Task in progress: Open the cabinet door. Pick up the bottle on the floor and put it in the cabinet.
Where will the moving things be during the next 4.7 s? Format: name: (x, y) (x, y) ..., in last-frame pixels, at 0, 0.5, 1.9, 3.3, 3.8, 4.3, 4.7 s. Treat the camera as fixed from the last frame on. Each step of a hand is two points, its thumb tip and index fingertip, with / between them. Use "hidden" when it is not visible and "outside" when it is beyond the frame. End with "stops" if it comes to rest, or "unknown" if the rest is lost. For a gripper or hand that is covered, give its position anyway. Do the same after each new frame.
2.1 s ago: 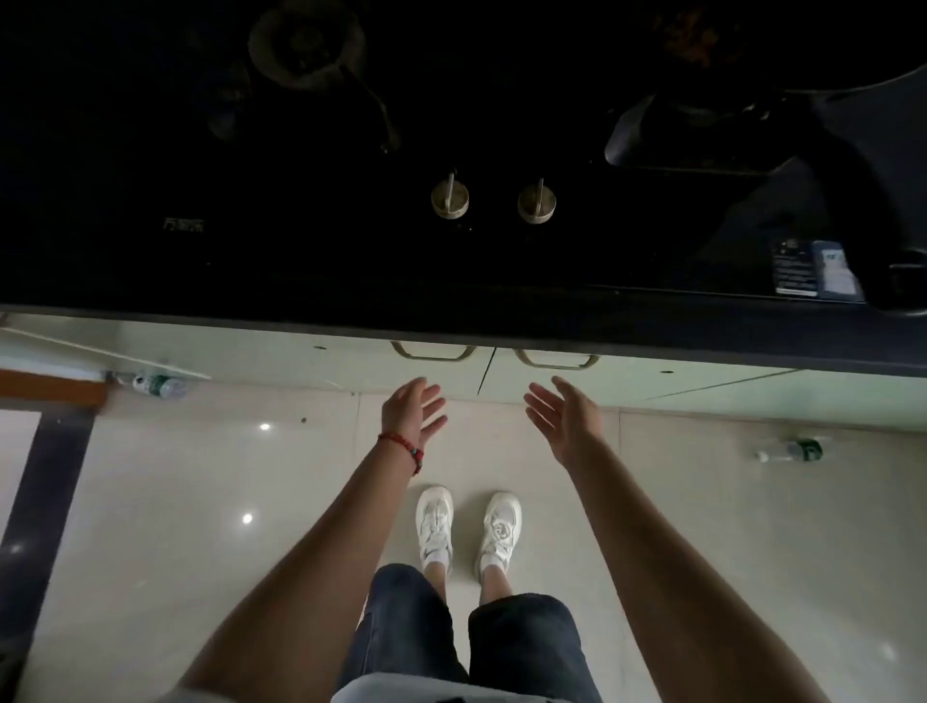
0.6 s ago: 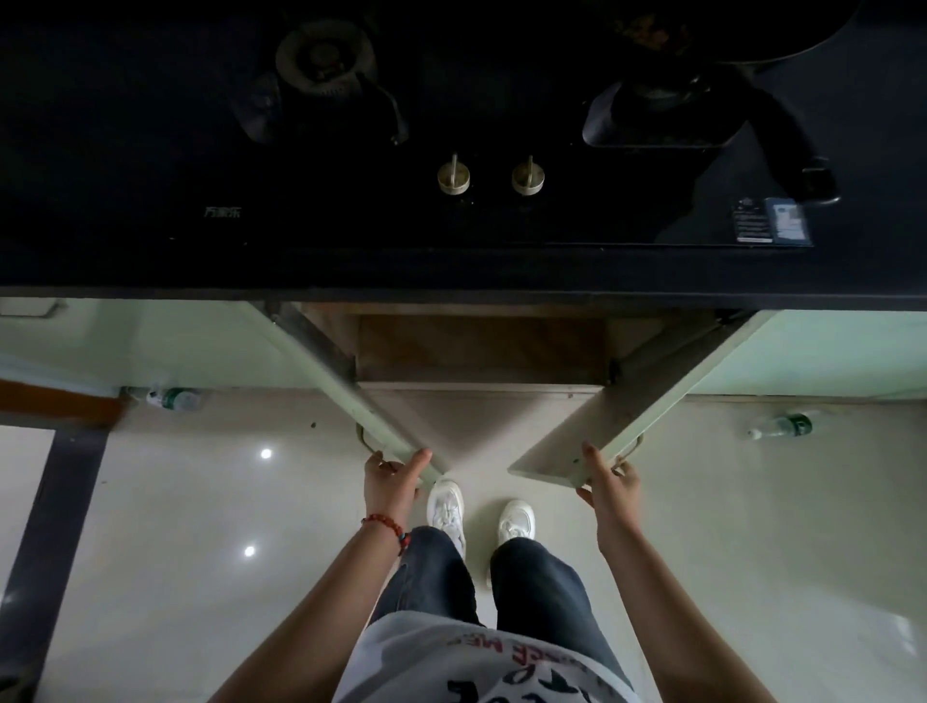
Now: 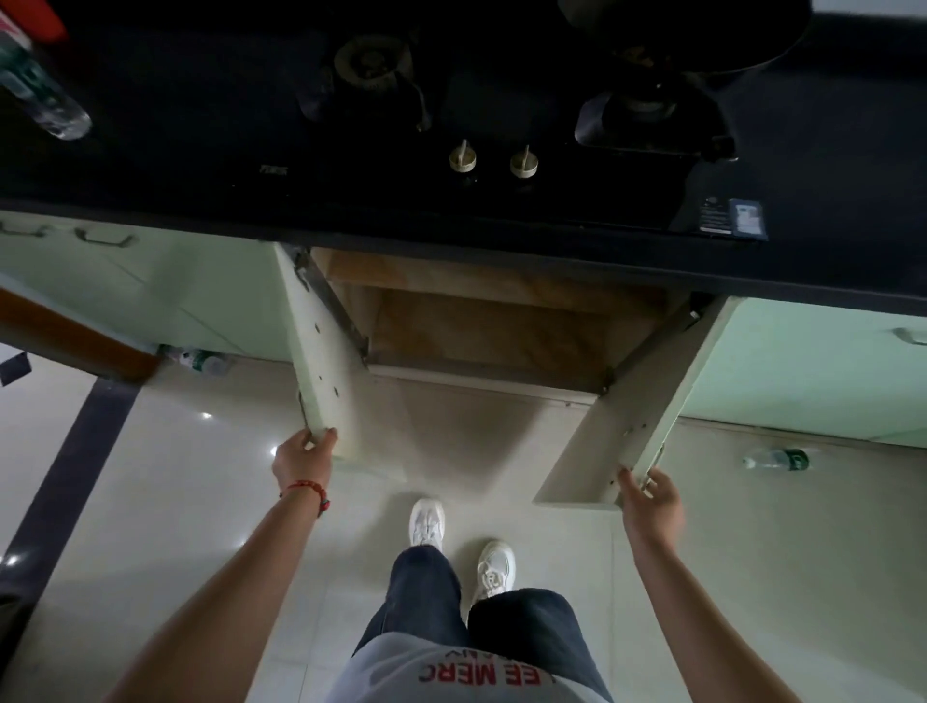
pale green cabinet door: (322, 362) (294, 384) (280, 422) hidden hidden hidden hidden
pale green cabinet door: (640, 413) (660, 432) (672, 433) stops
left hand: (331, 428)/(330, 439) (252, 456)/(260, 469) (356, 641)/(355, 655) (882, 661)/(851, 651) outside outside (858, 590)/(863, 590)
right hand: (620, 468)/(641, 471) (695, 523)/(689, 533) outside outside outside outside outside

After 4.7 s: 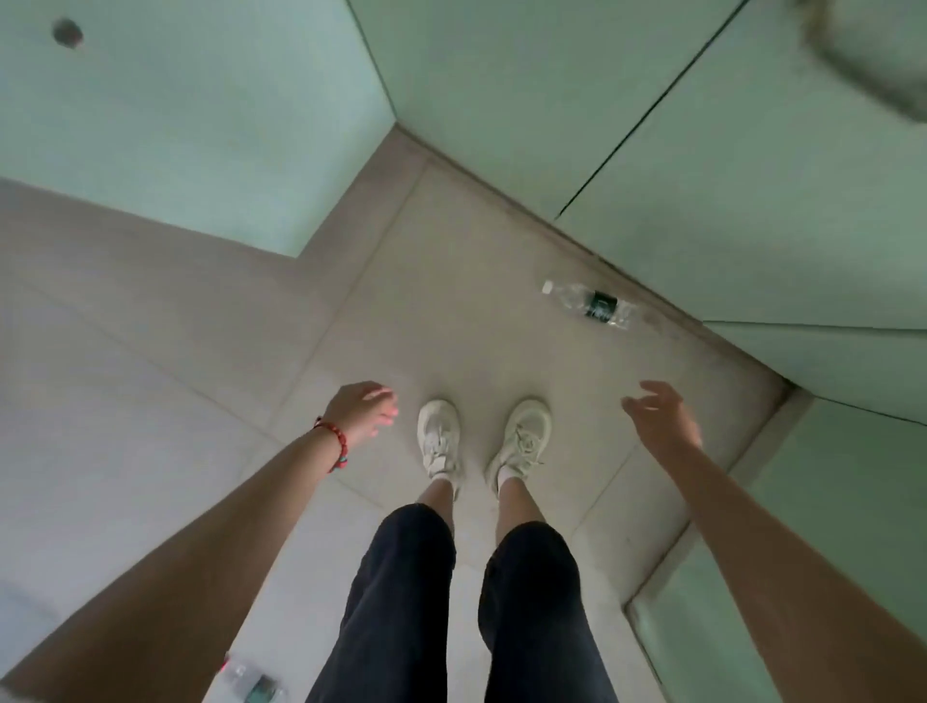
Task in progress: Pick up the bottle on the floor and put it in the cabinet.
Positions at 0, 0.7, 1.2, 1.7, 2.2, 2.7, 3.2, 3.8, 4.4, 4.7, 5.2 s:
white-capped water bottle with dark green label: (594, 304) (594, 304) (585, 306) (533, 381) (565, 415) (832, 636) outside hidden hidden hidden hidden
left hand: (390, 398)/(395, 401) (439, 373)/(443, 375) (449, 382)/(453, 384) (440, 371)/(444, 374) (447, 379)/(450, 383) (476, 446)/(486, 453) outside unknown
right hand: (621, 396)/(635, 385) (559, 319)/(577, 291) (569, 320)/(578, 292) (511, 381)/(531, 358) (539, 408)/(578, 377) (790, 614)/(908, 621) unknown

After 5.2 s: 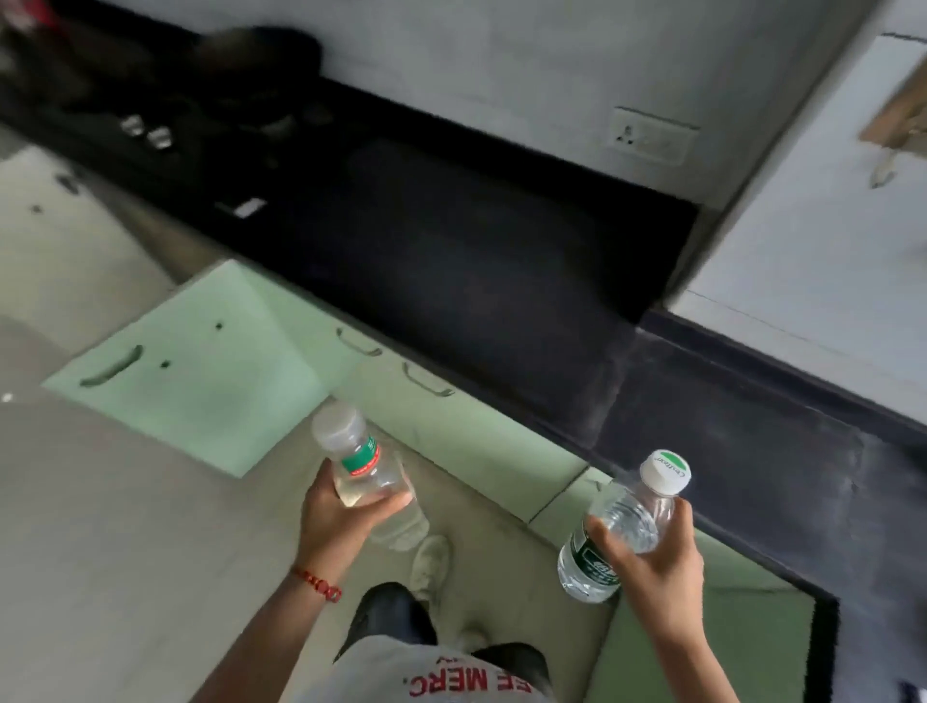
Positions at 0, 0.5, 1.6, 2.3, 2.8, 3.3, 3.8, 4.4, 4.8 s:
white-capped water bottle with dark green label: (620, 529) (200, 558) outside outside outside outside (108, 291) (228, 305) (256, 310)
square clear bottle with green and orange neck band: (371, 478) outside outside outside outside outside (90, 277) (216, 296) (242, 298)
left hand: (414, 498)/(385, 464) outside outside outside outside outside (97, 292)/(113, 283) (223, 309)/(228, 296) (250, 309)/(251, 294)
right hand: (588, 523)/(632, 491) (234, 552)/(260, 483) outside outside outside (12, 271)/(37, 265) (128, 311)/(162, 307) (238, 307)/(260, 303) (261, 314)/(284, 307)

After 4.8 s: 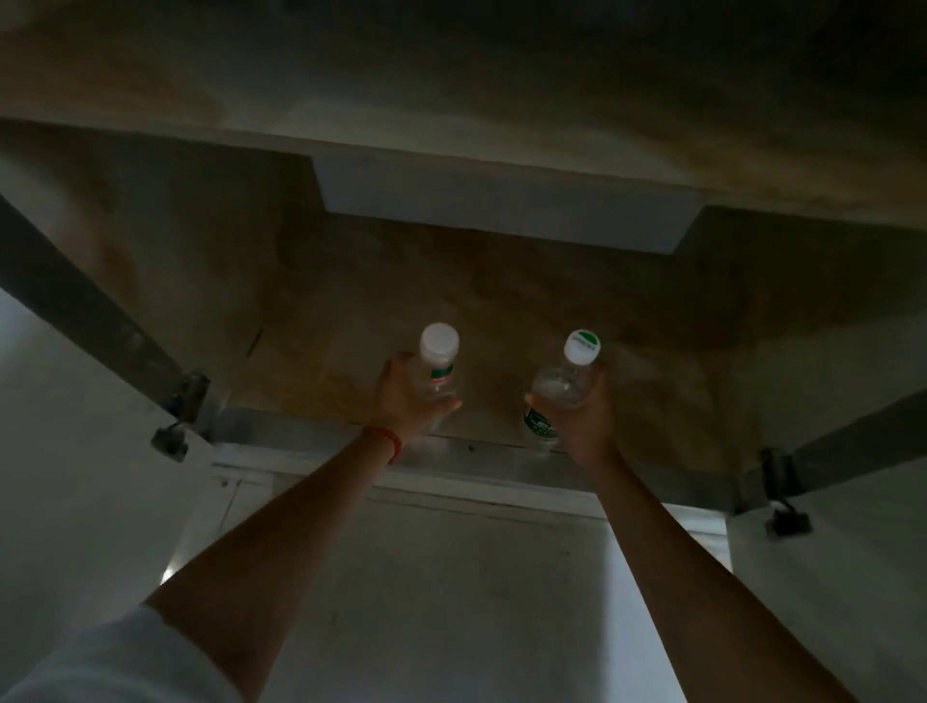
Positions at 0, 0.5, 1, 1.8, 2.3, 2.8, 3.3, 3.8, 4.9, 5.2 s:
white-capped water bottle with dark green label: (559, 391) (550, 383) (533, 347) (534, 339) (534, 339) (534, 339) (534, 339) (534, 339) hidden hidden
square clear bottle with green and orange neck band: (436, 380) (422, 368) (455, 332) (450, 327) (450, 327) (450, 327) (450, 327) (450, 327) hidden hidden
left hand: (460, 400)/(423, 362) (456, 402)/(424, 363) (479, 367)/(446, 334) (449, 432)/(436, 391) (378, 679)/(377, 672) unknown
right hand: (524, 401)/(568, 360) (526, 432)/(552, 408) (511, 395)/(537, 375) (520, 439)/(548, 406) (494, 619)/(504, 582) outside unknown

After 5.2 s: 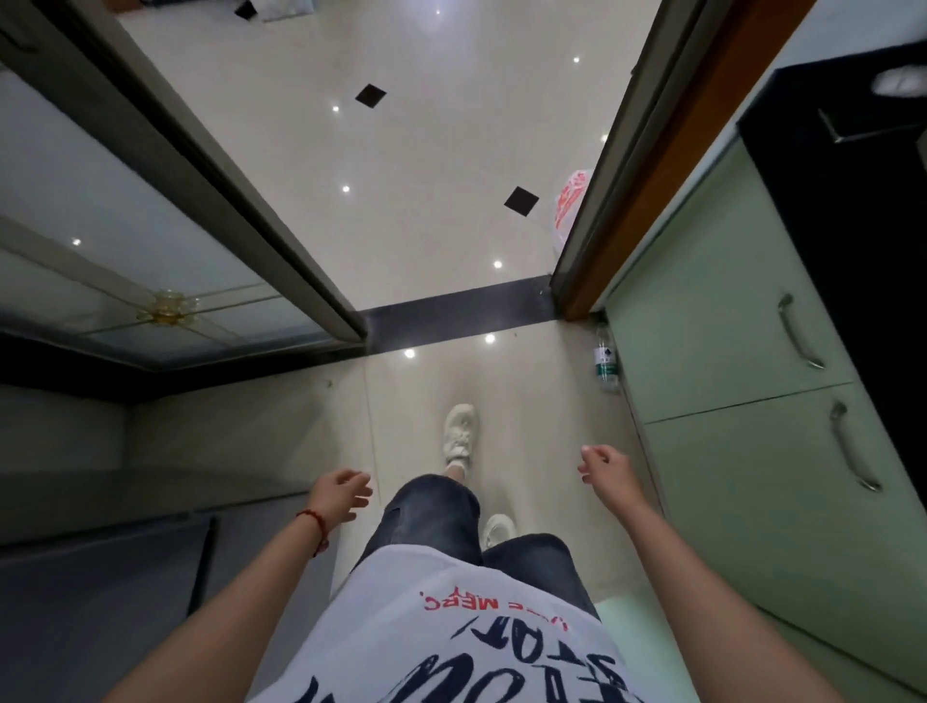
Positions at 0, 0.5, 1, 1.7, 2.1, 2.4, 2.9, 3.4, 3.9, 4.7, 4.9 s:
green-capped water bottle with white and green label: (605, 358) (605, 358) (605, 358) (605, 358) (598, 362) (570, 383) (568, 381) (600, 343) (764, 386) outside outside
left hand: (368, 474)/(373, 483) (431, 304)/(432, 314) (470, 336)/(471, 342) (494, 370)/(497, 371) (507, 378)/(509, 378) (496, 376)/(498, 376) (482, 334)/(485, 335) (511, 267)/(515, 267) (655, 278)/(666, 281) outside outside
right hand: (579, 449)/(575, 456) (601, 373)/(597, 385) (601, 356)/(603, 365) (592, 360)/(607, 351) (579, 371)/(600, 369) (559, 388)/(562, 389) (553, 384)/(562, 385) (573, 343)/(590, 344) (710, 370)/(751, 377) outside outside

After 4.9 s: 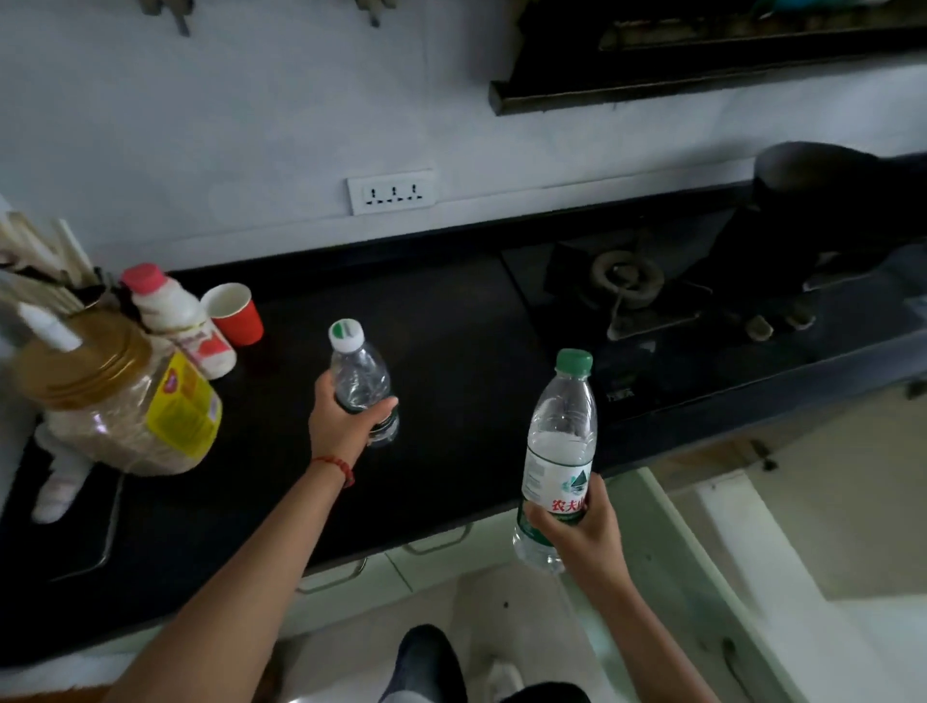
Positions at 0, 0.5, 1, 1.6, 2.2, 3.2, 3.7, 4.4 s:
green-capped water bottle with white and green label: (556, 461) (662, 573) outside outside outside outside outside (820, 489)
white-capped water bottle with dark green label: (364, 384) (476, 430) outside outside outside outside outside (756, 519)
left hand: (396, 401)/(350, 365) (506, 462)/(491, 419) outside outside outside outside outside/(908, 554) (784, 524)/(742, 509)
right hand: (524, 508)/(552, 479) (602, 601)/(648, 587) outside outside outside outside outside (812, 517)/(819, 491)

